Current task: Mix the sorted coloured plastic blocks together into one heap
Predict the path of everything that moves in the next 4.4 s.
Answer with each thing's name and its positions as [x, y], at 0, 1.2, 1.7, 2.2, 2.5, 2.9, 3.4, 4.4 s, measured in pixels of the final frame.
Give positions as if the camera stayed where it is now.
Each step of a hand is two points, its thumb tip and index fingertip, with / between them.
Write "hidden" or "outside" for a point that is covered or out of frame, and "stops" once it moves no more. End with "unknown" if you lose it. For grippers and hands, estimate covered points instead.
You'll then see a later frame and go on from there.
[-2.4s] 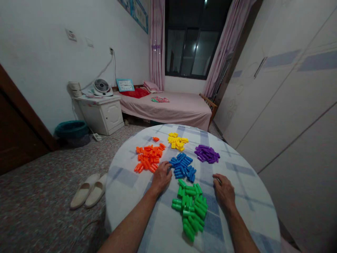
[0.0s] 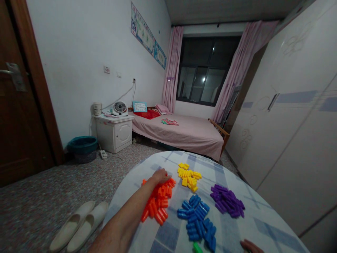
orange plastic blocks: [158, 199] [164, 194] [165, 196] [168, 197] [167, 194] [168, 193] [168, 196] [169, 190]
left hand: [171, 176]/[166, 179] [162, 202]/[161, 190] [159, 203]/[163, 193] [164, 194]/[166, 182] [172, 209]/[169, 189] [167, 198]/[170, 190] [162, 190]/[163, 179] [164, 191]/[163, 184]

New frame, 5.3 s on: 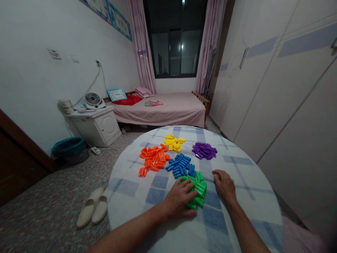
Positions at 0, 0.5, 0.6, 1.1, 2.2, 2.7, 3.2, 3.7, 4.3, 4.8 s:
orange plastic blocks: [153, 158] [153, 158] [153, 158] [153, 158] [159, 154] [160, 159] [163, 160] [166, 162] [169, 162] [179, 160]
green plastic blocks: [196, 190] [188, 186] [192, 183] [187, 173] [179, 173] [179, 173] [179, 173] [179, 173] [179, 173] [185, 180]
blue plastic blocks: [181, 166] [181, 166] [181, 166] [181, 166] [181, 166] [181, 166] [181, 166] [181, 166] [181, 166] [191, 164]
left hand: [196, 216]/[199, 194] [187, 190]/[189, 174] [191, 218]/[198, 198] [188, 186]/[191, 179] [169, 151]/[170, 149] [150, 148]/[150, 146] unknown

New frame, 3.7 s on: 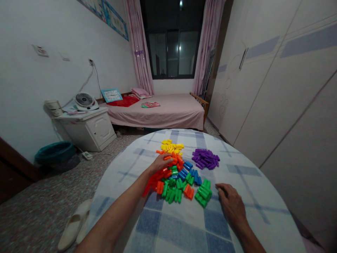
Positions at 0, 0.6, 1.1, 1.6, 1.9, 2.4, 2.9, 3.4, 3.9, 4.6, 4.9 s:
orange plastic blocks: [162, 174] [166, 174] [178, 172] [174, 174] [173, 171] stops
green plastic blocks: [177, 190] [177, 190] [184, 195] [188, 194] stops
blue plastic blocks: [187, 172] [187, 172] [192, 177] [184, 176] stops
purple plastic blocks: [205, 159] [205, 159] [205, 159] [205, 159] [205, 159] [205, 159] [206, 160] [191, 155] [194, 161] [178, 150] [173, 146]
left hand: [174, 159]/[174, 157] [150, 179]/[148, 172] [172, 167]/[173, 163] [155, 156]/[158, 154] [154, 157]/[157, 156] [157, 157]/[160, 158] stops
right hand: [219, 189]/[215, 187] [220, 190]/[215, 187] [220, 190]/[215, 187] [220, 189]/[215, 188] [220, 190]/[216, 189] [222, 187]/[220, 184] [217, 151]/[216, 150] [197, 154]/[193, 156] [199, 144]/[199, 146] [177, 153]/[174, 154] [163, 142]/[164, 139]

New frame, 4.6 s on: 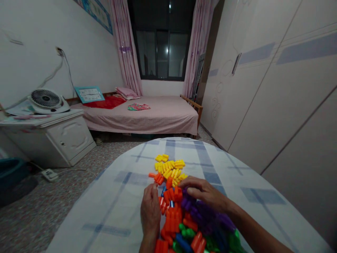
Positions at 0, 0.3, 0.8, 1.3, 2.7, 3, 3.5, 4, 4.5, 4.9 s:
orange plastic blocks: [173, 214] [173, 214] [173, 214] [173, 214] [170, 214] [168, 212] [174, 213] [177, 208] [176, 213] [177, 226]
green plastic blocks: [205, 242] [205, 242] [205, 242] [205, 242] hidden hidden [184, 209] [178, 212] [176, 236] [184, 251]
blue plastic blocks: [182, 242] [182, 242] [182, 242] hidden hidden [178, 218] [182, 222] [178, 225] [175, 223] [172, 222]
purple plastic blocks: [204, 214] [198, 213] [198, 213] [198, 213] [198, 213] [198, 213] [202, 203] [205, 197] [222, 205] [235, 212]
yellow plastic blocks: [170, 169] [168, 171] [168, 174] [177, 190] [182, 192] [182, 192] [182, 192] [179, 182] [191, 187] [200, 193]
left hand: [154, 187]/[158, 185] [153, 187]/[157, 184] [153, 187]/[152, 180] [155, 187]/[157, 182] [160, 186]/[165, 188] [159, 185]/[165, 188] [159, 186]/[164, 191] [159, 186]/[164, 189] [160, 185]/[164, 186] [159, 189]/[164, 185]
right hand: [185, 188]/[178, 186] [158, 161]/[158, 154] [165, 177]/[163, 176] [175, 173]/[171, 171] unknown

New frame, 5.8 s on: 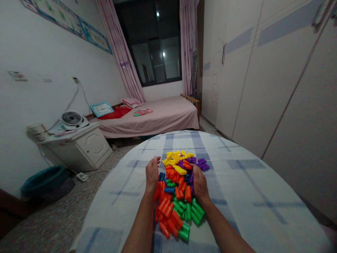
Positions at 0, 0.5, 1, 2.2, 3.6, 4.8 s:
orange plastic blocks: [168, 200] [170, 197] [169, 201] [179, 197] [184, 198] [178, 192]
green plastic blocks: [186, 212] [187, 211] [188, 213] [188, 218] [190, 223] [171, 194]
blue plastic blocks: [168, 188] [169, 189] hidden hidden hidden [173, 182]
purple plastic blocks: [196, 166] [196, 165] [198, 165] [202, 165] [204, 166] [192, 162]
yellow plastic blocks: [176, 160] [179, 159] [182, 161] [181, 159] [180, 159] [172, 155]
left hand: [155, 157]/[161, 158] [163, 161]/[163, 161] [179, 176]/[179, 169] [190, 172]/[189, 161] [178, 166]/[180, 161] [168, 172]/[166, 164]
right hand: [195, 168]/[189, 165] [195, 167]/[190, 164] [195, 167]/[192, 164] [193, 168]/[191, 164] [196, 167]/[192, 163] [187, 169]/[188, 162]

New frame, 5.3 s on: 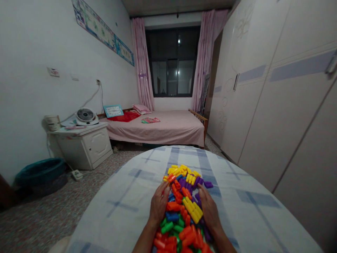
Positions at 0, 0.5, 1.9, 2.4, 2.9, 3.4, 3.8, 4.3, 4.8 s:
orange plastic blocks: [181, 218] [180, 227] [181, 230] [181, 230] [179, 230] [179, 235] [178, 238] [176, 248] outside
green plastic blocks: [173, 226] [172, 227] [173, 228] [172, 228] [171, 232] [178, 229] [176, 236] [178, 239] [183, 243]
blue plastic blocks: [173, 216] [173, 216] [172, 217] [173, 217] [172, 225] [177, 209] [179, 212] [179, 211] [175, 222]
purple plastic blocks: [196, 187] [193, 185] [194, 185] [194, 185] [193, 190] [191, 190] [189, 183] [191, 191] [192, 199]
left hand: [168, 187]/[169, 182] [170, 189]/[175, 191] [170, 190]/[174, 189] [171, 190]/[174, 190] [176, 193]/[176, 185] [170, 191]/[169, 182] [179, 195]/[175, 182] [173, 191]/[175, 189] [181, 211]/[176, 191]
right hand: [200, 189]/[196, 185] [195, 191]/[192, 189] [194, 193]/[191, 191] [194, 193]/[191, 192] [189, 194]/[188, 185] [197, 193]/[198, 185] [186, 196]/[187, 183] [190, 192]/[189, 189] [201, 195]/[203, 189]

